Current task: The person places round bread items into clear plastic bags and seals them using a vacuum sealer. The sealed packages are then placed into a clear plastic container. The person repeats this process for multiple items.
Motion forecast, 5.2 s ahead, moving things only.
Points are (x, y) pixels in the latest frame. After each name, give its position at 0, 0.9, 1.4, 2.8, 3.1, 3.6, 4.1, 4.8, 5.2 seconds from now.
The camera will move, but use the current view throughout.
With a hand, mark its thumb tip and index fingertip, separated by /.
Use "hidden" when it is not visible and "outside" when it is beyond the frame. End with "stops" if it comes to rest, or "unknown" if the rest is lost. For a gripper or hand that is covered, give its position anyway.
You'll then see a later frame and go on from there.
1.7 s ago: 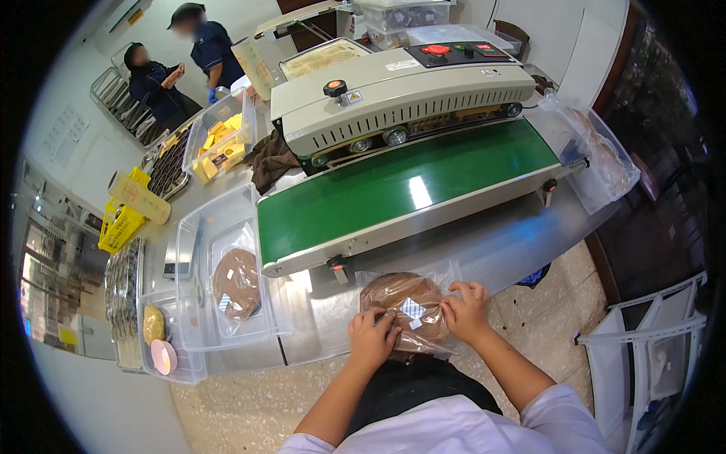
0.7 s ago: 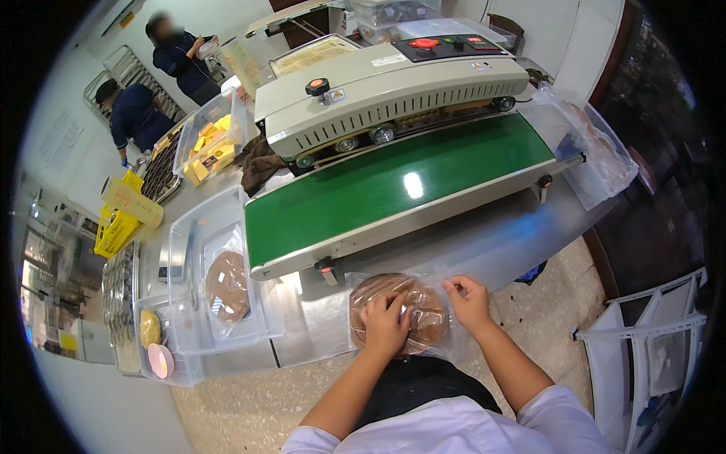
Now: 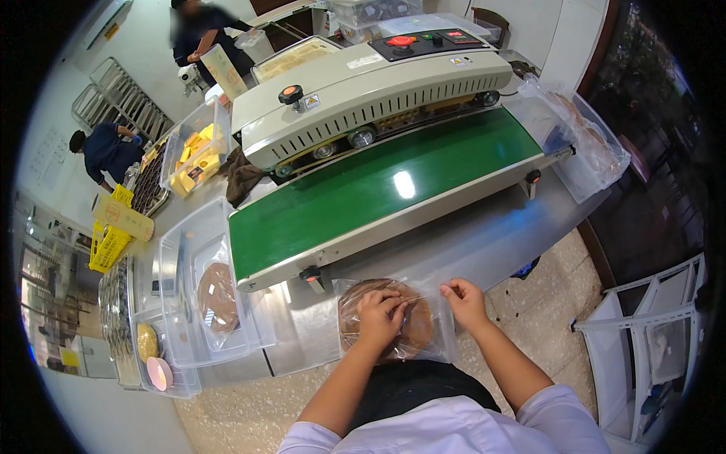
left hand: (405, 306)/(401, 300) (398, 306)/(395, 300) (390, 313)/(386, 302) (368, 350)/(366, 344) (373, 362)/(367, 355) (373, 366)/(372, 359) (377, 361)/(372, 356) (379, 354)/(375, 345) (380, 347)/(376, 344)
right hand: (442, 287)/(442, 289) (435, 293)/(440, 290) (439, 328)/(437, 327) (410, 327)/(411, 324) (416, 338)/(417, 332) (434, 343)/(435, 339) (428, 351)/(428, 348) (429, 354)/(431, 351) (420, 333)/(420, 316)

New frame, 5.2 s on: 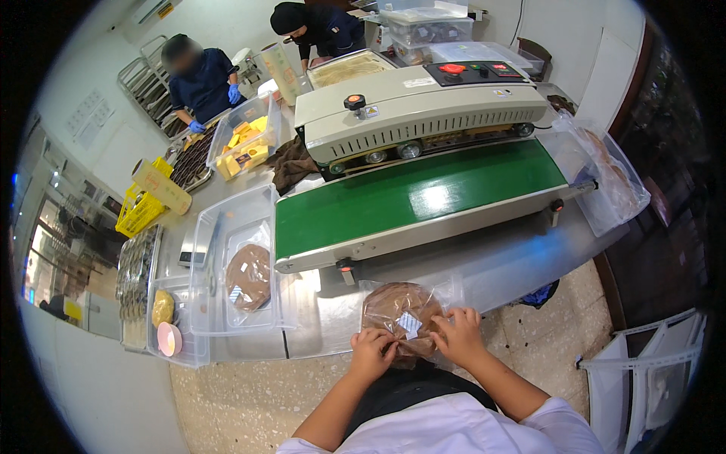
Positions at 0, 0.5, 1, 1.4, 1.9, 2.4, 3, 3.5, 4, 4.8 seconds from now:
brown round flatbread in clear bag: (403, 319) (408, 319) (422, 323) (425, 322) (372, 327) (233, 300) (239, 236) (260, 243) (254, 243) (250, 245)
brown round flatbread in clear bag: (248, 277) (248, 277) (248, 277) (248, 277) (248, 277) (248, 277) (248, 277) (257, 289) (245, 308) (242, 303)
left hand: (396, 345)/(393, 341) (397, 351)/(374, 322) (380, 322)/(380, 331) (371, 337)/(396, 321) (305, 337)/(350, 296) (229, 322)/(245, 301) (227, 237)/(232, 235) (257, 245)/(244, 244) (275, 275)/(270, 252) (257, 273)/(242, 263)
right hand: (436, 336)/(438, 320) (457, 305)/(461, 311) (468, 301)/(466, 307) (491, 278)/(484, 280) (445, 199)/(436, 204) (335, 239)/(298, 243) (257, 263)/(261, 259) (266, 307)/(259, 292) (265, 300)/(277, 290) (264, 268)/(275, 247)

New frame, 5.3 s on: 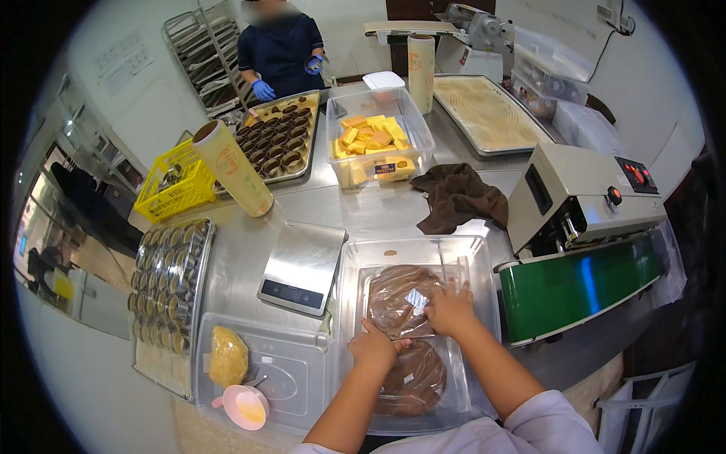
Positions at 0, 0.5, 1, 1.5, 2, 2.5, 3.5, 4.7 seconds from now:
brown round flatbread in clear bag: (406, 300) (410, 308) (403, 305) (404, 307) (390, 300) hidden hidden hidden
brown round flatbread in clear bag: (411, 378) (422, 385) (324, 404) (291, 403) (334, 367) (404, 311) (401, 301) (402, 298)
left hand: (407, 346)/(357, 320) (408, 381)/(399, 377) (269, 418)/(244, 413) (219, 415)/(207, 414) (263, 355)/(253, 346) (373, 272)/(359, 258) (389, 349)/(407, 296) (403, 345)/(390, 276)
right hand: (425, 311)/(439, 287) (437, 378)/(461, 348) (415, 322)/(426, 291) (398, 330)/(410, 281) (442, 296)/(416, 269) (442, 294)/(453, 283) (429, 338)/(410, 298) (405, 308)/(419, 268)

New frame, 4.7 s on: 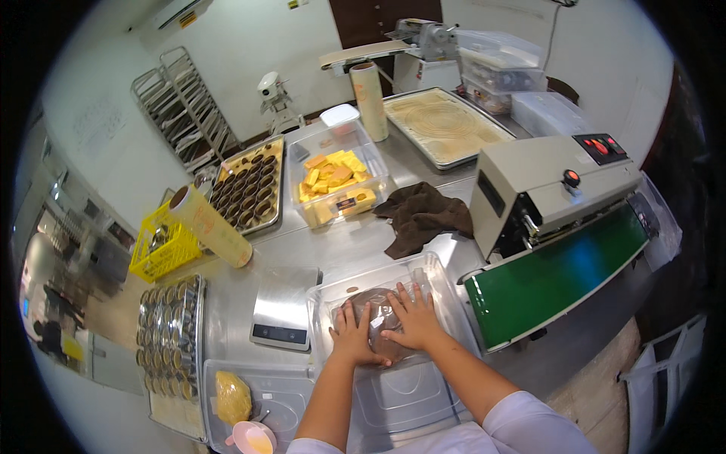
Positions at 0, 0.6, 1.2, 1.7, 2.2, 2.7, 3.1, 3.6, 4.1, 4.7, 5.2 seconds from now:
brown round flatbread in clear bag: (378, 323) (376, 326) (454, 319) stops
brown round flatbread in clear bag: hidden (663, 229) (663, 229) (660, 223) (688, 221) (663, 275) (669, 275) (671, 279) (683, 243) (676, 257) (633, 279)
left hand: (389, 367)/(366, 304) (391, 343)/(362, 316) (572, 311)/(559, 307) (656, 268)/(653, 265) (682, 222)/(675, 216) (664, 285)/(666, 271) (676, 282)/(678, 275) (668, 277)/(666, 275) (687, 252)/(689, 248) (678, 270)/(679, 264) (640, 263)/(641, 256)
right hand: (384, 331)/(391, 292) (565, 396)/(566, 390) (652, 292)/(656, 284) (674, 217)/(673, 219) unknown

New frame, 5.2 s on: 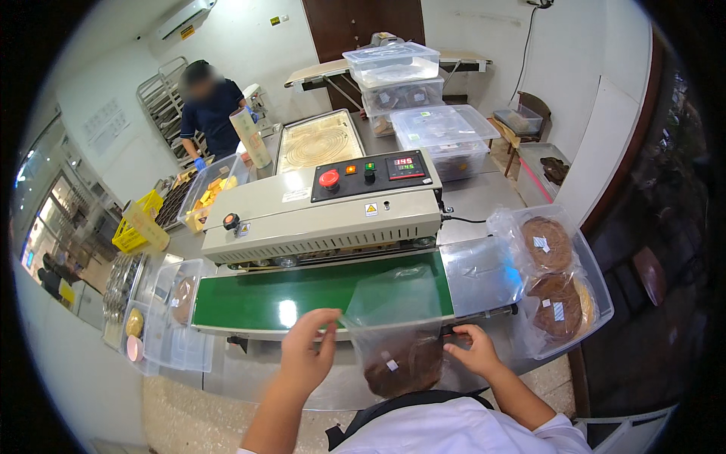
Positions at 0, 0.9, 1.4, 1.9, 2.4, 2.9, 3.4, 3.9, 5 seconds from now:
brown round flatbread in clear bag: (402, 358) (401, 375) (406, 374) (410, 369) (414, 371) (419, 381) (419, 393) stops
left hand: (331, 337)/(331, 329) (367, 378)/(374, 375) (379, 383)/(377, 371) (385, 393)/(388, 383) (365, 396)/(370, 396) (365, 405)/(365, 387) (368, 433)/(375, 421) (368, 439)/(383, 426) (363, 423)/(370, 424)
right hand: (447, 349)/(457, 331) (429, 371)/(434, 354) (448, 364)/(439, 364) (447, 375)/(441, 372) (476, 371)/(465, 377) (484, 380)/(484, 362) (488, 406)/(476, 405) (494, 426)/(473, 416) (486, 407)/(481, 408)

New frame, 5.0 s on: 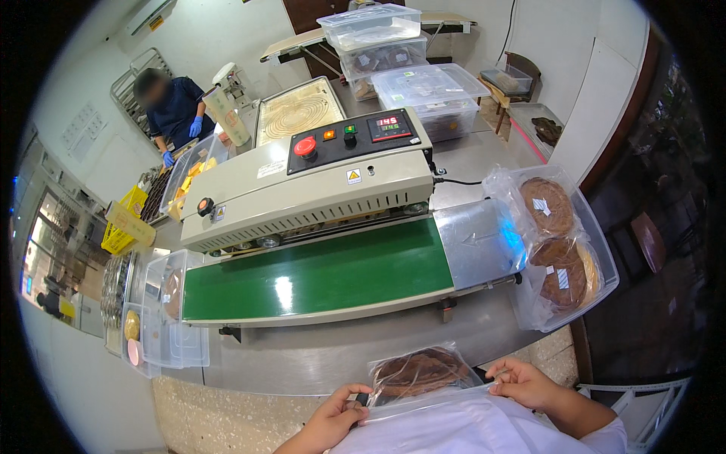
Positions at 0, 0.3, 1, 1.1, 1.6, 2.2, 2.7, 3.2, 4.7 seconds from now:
brown round flatbread in clear bag: (421, 377) (420, 374) (428, 364) (434, 357) (484, 268) (467, 258) (429, 256) (391, 265) (280, 288)
left hand: (365, 411)/(372, 411) (366, 425)/(381, 417) (372, 391)/(380, 389) (368, 366)/(378, 369) (424, 226)/(434, 229) (401, 214)/(403, 215) (358, 225)/(357, 229) (398, 316)/(403, 291) (258, 334)/(268, 331)
right hand: (492, 386)/(487, 387) (491, 407)/(476, 401) (498, 356)/(491, 359) (505, 337)/(498, 341) (533, 195)/(530, 205) (498, 187)/(495, 193) (454, 189)/(453, 196) (545, 225)/(540, 214) (435, 342)/(441, 346)

